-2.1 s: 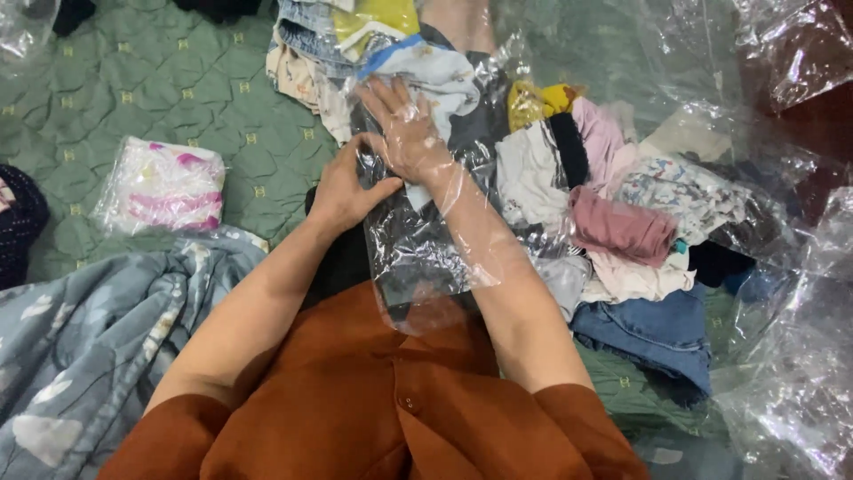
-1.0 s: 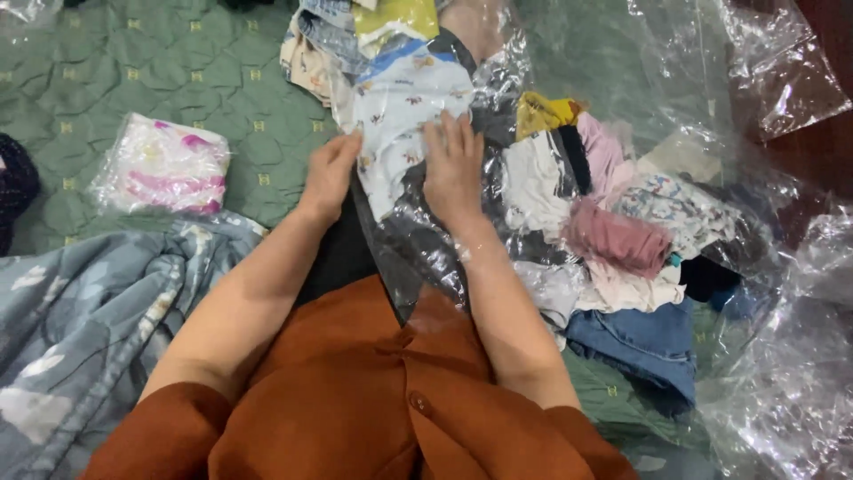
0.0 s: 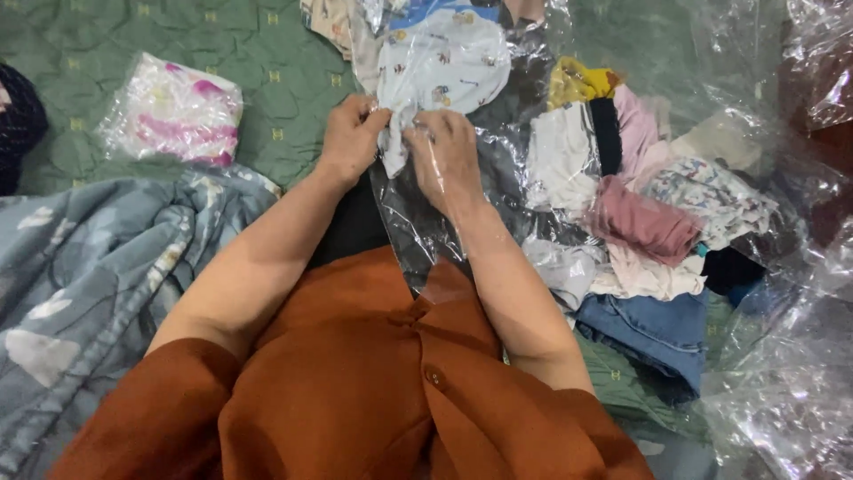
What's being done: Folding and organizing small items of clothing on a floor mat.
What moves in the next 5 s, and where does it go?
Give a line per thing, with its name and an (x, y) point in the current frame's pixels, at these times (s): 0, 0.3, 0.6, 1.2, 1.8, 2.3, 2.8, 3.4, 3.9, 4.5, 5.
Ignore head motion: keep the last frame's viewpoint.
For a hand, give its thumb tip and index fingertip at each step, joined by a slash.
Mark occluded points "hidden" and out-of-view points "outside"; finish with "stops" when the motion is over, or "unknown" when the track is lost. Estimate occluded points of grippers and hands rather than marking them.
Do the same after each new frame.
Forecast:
light blue printed underwear with blue trim: (435, 73) (433, 72) (430, 64) (433, 48) (425, 48) (411, 51) (420, 103) (411, 124) (398, 144) (392, 142) (390, 144)
clear plastic bag: (460, 140) (460, 141) (459, 134) (460, 148) (488, 156) (526, 149) (538, 147) (535, 140) (550, 155) (544, 153) (540, 148)
left hand: (381, 109)/(377, 124) (390, 132)/(354, 78) (441, 278)/(469, 201) (444, 286)/(465, 284) (383, 133)/(366, 78) (419, 225)/(437, 156) (508, 208)/(514, 186) (377, 94)/(363, 95) (357, 95)/(330, 82) (349, 99)/(348, 86) (336, 88)/(349, 97)
right hand: (412, 141)/(404, 132) (425, 140)/(416, 127) (412, 124)/(398, 86) (386, 79)/(389, 30) (475, 255)/(467, 210) (701, 228)/(701, 222) (485, 261)/(491, 238) (445, 255)/(447, 224) (669, 203)/(682, 191) (586, 158)/(616, 138) (614, 148)/(613, 147)

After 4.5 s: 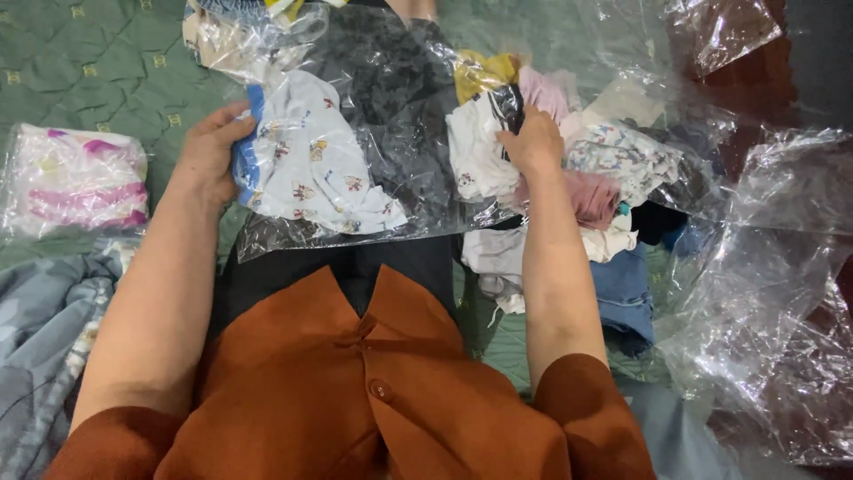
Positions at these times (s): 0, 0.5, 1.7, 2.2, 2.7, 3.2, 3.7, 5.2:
light blue printed underwear with blue trim: (307, 157) (305, 159) (318, 170) (341, 177) (368, 166) (397, 170) (380, 184) (368, 123)
clear plastic bag: (460, 140) (451, 137) (429, 161) (431, 177) (421, 169) (416, 154) (411, 160) (428, 147)
left hand: (250, 121)/(247, 108) (232, 114)/(251, 120) (259, 104)/(273, 102) (285, 111)/(305, 120) (285, 101)/(303, 110) (256, 90)/(275, 101) (271, 112)/(260, 101) (224, 98)/(216, 49)
right hand: (503, 137)/(527, 113) (520, 124)/(519, 123) (369, 160)/(354, 140) (350, 93)/(345, 79) (414, 121)/(411, 106) (470, 119)/(454, 112) (408, 186)/(415, 128) (441, 155)/(421, 119)

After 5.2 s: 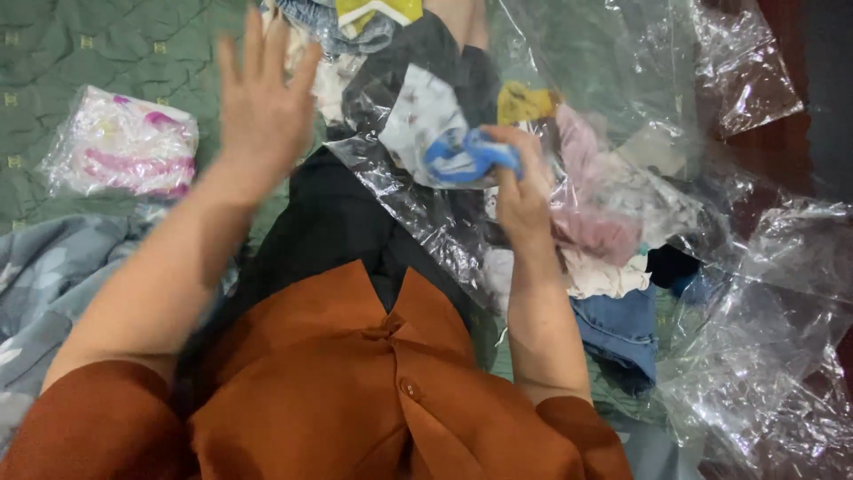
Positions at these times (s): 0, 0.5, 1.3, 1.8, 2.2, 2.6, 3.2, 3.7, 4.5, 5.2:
light blue printed underwear with blue trim: (437, 131) (430, 161) (412, 149) (417, 142) (415, 154) (422, 147) (445, 142) (386, 161) (407, 146) (420, 120)
clear plastic bag: (493, 160) (482, 150) (414, 152) (412, 149) (406, 148) (409, 154) (414, 151) (400, 151) (407, 146) (409, 138)
left hand: (306, 90)/(310, 44) (349, 116)/(335, 58) (426, 335)/(420, 330) (384, 195)/(396, 154) (401, 154)/(402, 150) (456, 224)/(461, 225) (428, 207)/(433, 188) (346, 208)/(343, 204) (374, 104)/(379, 76) (391, 49)/(389, 15)
right hand: (503, 169)/(492, 133) (411, 242)/(410, 236) (416, 248)/(427, 243) (444, 200)/(433, 195) (423, 242)/(415, 240) (493, 145)/(472, 136) (484, 127)/(490, 91) (435, 99)/(420, 89) (486, 85)/(486, 76) (398, 138)/(422, 103)

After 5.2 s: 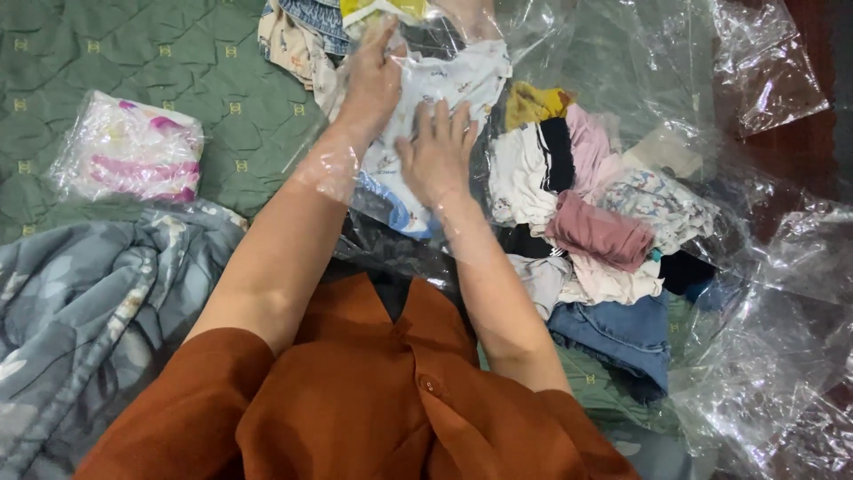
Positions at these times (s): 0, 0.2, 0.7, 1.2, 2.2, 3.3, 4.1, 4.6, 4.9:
light blue printed underwear with blue trim: (424, 123) (430, 111) (428, 114) (443, 113) (418, 122) (401, 135) (402, 140) (406, 133) (407, 152)
clear plastic bag: (413, 140) (416, 131) (410, 133) (415, 140) (405, 145) (404, 154) (408, 157) (407, 154) (414, 167)
left hand: (395, 52)/(394, 17) (399, 35)/outside (367, 15)/(381, 1) (412, 86)/(405, 24) (368, 147)/(361, 129) (440, 275)/(447, 278) (383, 264)/(399, 230) (405, 244)/(410, 220) (419, 286)/(439, 255)
right hand: (403, 140)/(427, 106) (390, 155)/(419, 117) (445, 211)/(461, 189) (487, 200)/(499, 199) (444, 201)/(457, 189) (428, 135)/(423, 92) (389, 119)/(400, 79) (383, 115)/(396, 79) (387, 113)/(394, 83)

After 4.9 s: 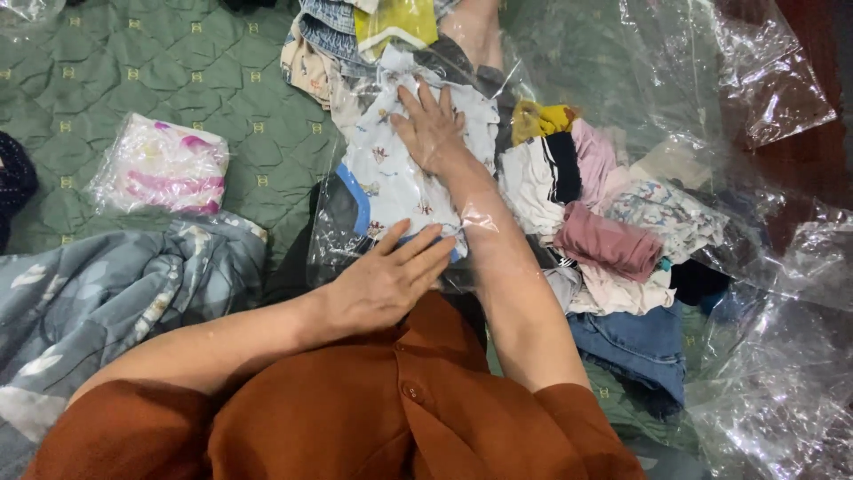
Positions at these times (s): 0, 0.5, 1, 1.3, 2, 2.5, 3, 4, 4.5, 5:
light blue printed underwear with blue trim: (416, 157) (423, 152) (424, 142) (430, 152) (433, 155) (425, 154) (423, 154) (425, 159) (416, 165) (431, 175)
clear plastic bag: (420, 171) (434, 197) (432, 201) (433, 201) (430, 205) (424, 199) (420, 197) (423, 200) (413, 191) (431, 178)
left hand: (424, 287)/(443, 256) (432, 337)/(455, 312) (429, 223)/(448, 207) (426, 158)/(410, 114) (416, 164)/(407, 117) (364, 227)/(351, 219) (366, 232)/(356, 233) (340, 280)/(370, 266) (321, 247)/(338, 245) (343, 170)/(344, 164)
right hand: (395, 120)/(403, 91) (394, 117)/(402, 87) (401, 139)/(405, 95) (409, 180)/(425, 136) (478, 263)/(481, 239) (480, 235)/(474, 226) (473, 240)/(487, 238) (536, 281)/(531, 238) (500, 298)/(491, 294) (516, 240)/(520, 241)

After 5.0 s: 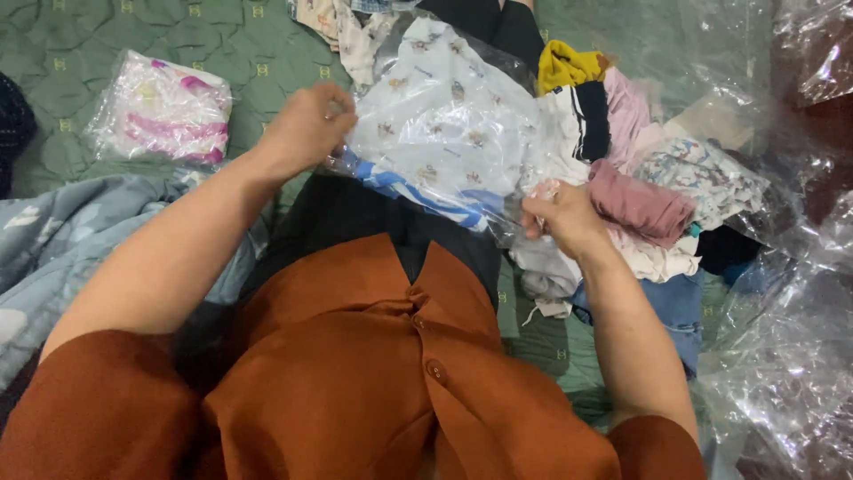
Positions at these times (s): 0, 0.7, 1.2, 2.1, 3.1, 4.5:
light blue printed underwear with blue trim: (443, 131) (447, 128) (438, 119) (439, 79) (448, 96) (441, 104)
clear plastic bag: (443, 133) (454, 130) (438, 123) (453, 79) (449, 93) (439, 101)
left hand: (348, 120)/(349, 114) (410, 195)/(419, 143) (355, 228)/(383, 152) (385, 50)/(374, 78) (436, 103)/(427, 54) (408, 98)/(377, 60)
right hand: (529, 203)/(533, 205) (440, 236)/(462, 174) (444, 225)/(452, 172) (437, 159)/(454, 95) (431, 163)/(459, 102) (492, 118)/(507, 88)

